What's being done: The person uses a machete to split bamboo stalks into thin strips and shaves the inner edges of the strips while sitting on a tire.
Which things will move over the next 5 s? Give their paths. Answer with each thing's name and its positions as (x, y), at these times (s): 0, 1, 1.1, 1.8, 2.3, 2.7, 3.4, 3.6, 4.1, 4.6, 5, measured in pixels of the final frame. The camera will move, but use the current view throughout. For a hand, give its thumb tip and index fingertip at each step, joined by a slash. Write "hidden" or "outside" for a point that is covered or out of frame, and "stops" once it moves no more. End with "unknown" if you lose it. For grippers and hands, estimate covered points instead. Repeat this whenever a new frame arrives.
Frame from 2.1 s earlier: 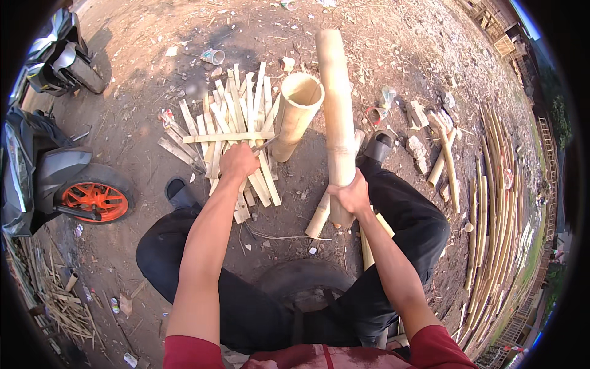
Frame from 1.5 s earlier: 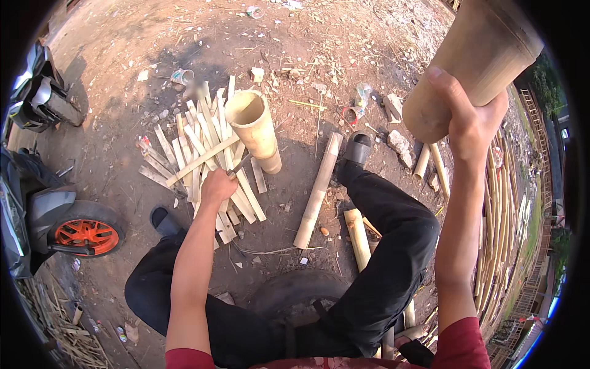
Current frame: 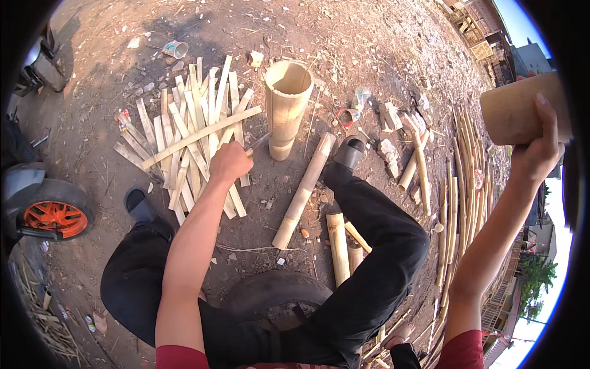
machete with wooden handle: (258, 144) (252, 143) (253, 143) (257, 151) (260, 157) (258, 159) (247, 172) (258, 166) (245, 171) (279, 175) (234, 168)
thick bamboo pole mallet: (535, 109) (530, 92) (528, 91) (475, 80) (419, 77) (260, 108) (390, 106) (399, 101) (253, 128) (322, 125) (416, 124)
wide hollow bamboo section: (287, 113) (287, 115) (288, 116) (291, 112) (296, 120) (303, 105) (285, 130) (298, 131) (296, 116) (307, 156) (258, 127)
left hand: (244, 160)/(235, 157) (236, 160)/(231, 154) (235, 162)/(230, 156) (250, 162)/(243, 156) (249, 174)/(243, 168) (251, 172)/(244, 168) (241, 185)/(232, 180) (249, 181)/(243, 174) (243, 182)/(234, 178) (271, 187)/(263, 183) (232, 189)/(222, 188)
right hand: (534, 96)/(532, 80) (503, 96)/(500, 75) (494, 98)/(491, 77) (432, 158)/(440, 127) (332, 205)/(360, 162) (294, 196)/(311, 169) (353, 209)/(372, 176) (364, 203)/(387, 172) (317, 198)/(332, 173) (336, 193)/(352, 174) (369, 224)/(388, 170)

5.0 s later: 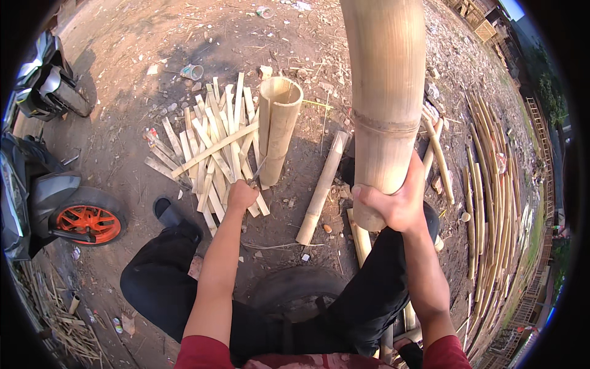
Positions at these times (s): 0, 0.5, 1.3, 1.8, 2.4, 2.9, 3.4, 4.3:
machete with wooden handle: (259, 170) (247, 175) (248, 182) (259, 179) (255, 182) (253, 181) (264, 174) (262, 176)
thick bamboo pole mallet: (387, 92) (306, 135) (309, 108) (313, 161) (307, 174) (405, 23) (319, 150) (361, 65)
wide hollow bamboo section: (277, 131) (256, 137) (253, 147) (250, 158) (233, 158) (236, 156) (241, 145) (258, 140)
left hand: (258, 188)/(249, 189) (247, 190)/(241, 191) (245, 197)/(237, 196) (248, 195)/(243, 193) (243, 201)/(240, 200) (247, 198)/(243, 196) (259, 187)/(254, 185) (257, 189)/(253, 187)
right hand: (361, 186)/(374, 139) (326, 197)/(343, 177) (345, 181)/(363, 160) (330, 202)/(341, 185) (318, 207)/(326, 190) (378, 81)/(391, 56) (337, 198)/(347, 183) (352, 184)/(370, 149)

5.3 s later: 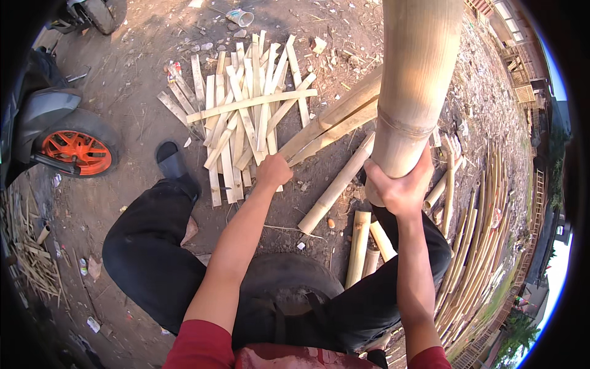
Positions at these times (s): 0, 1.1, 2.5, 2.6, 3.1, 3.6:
machete with wooden handle: (292, 159) (270, 173) (281, 105) (307, 94) (343, 94) (282, 141)
thick bamboo pole mallet: (415, 83) (275, 109) (332, 203) (338, 205) (352, 195) (352, 195)
wide hollow bamboo section: (339, 120) (325, 113) (485, 314) stops
left hand: (287, 171)/(280, 166) (267, 185)/(257, 182) (257, 149)/(245, 156) (273, 154)/(264, 165) (353, 173)/(347, 167) (278, 94)/(290, 124)
right hand: (371, 164)/(396, 141) (327, 226)/(339, 194) (315, 232)/(326, 227) (318, 234)/(333, 227) (307, 231)/(318, 200) (296, 265)/(294, 241)

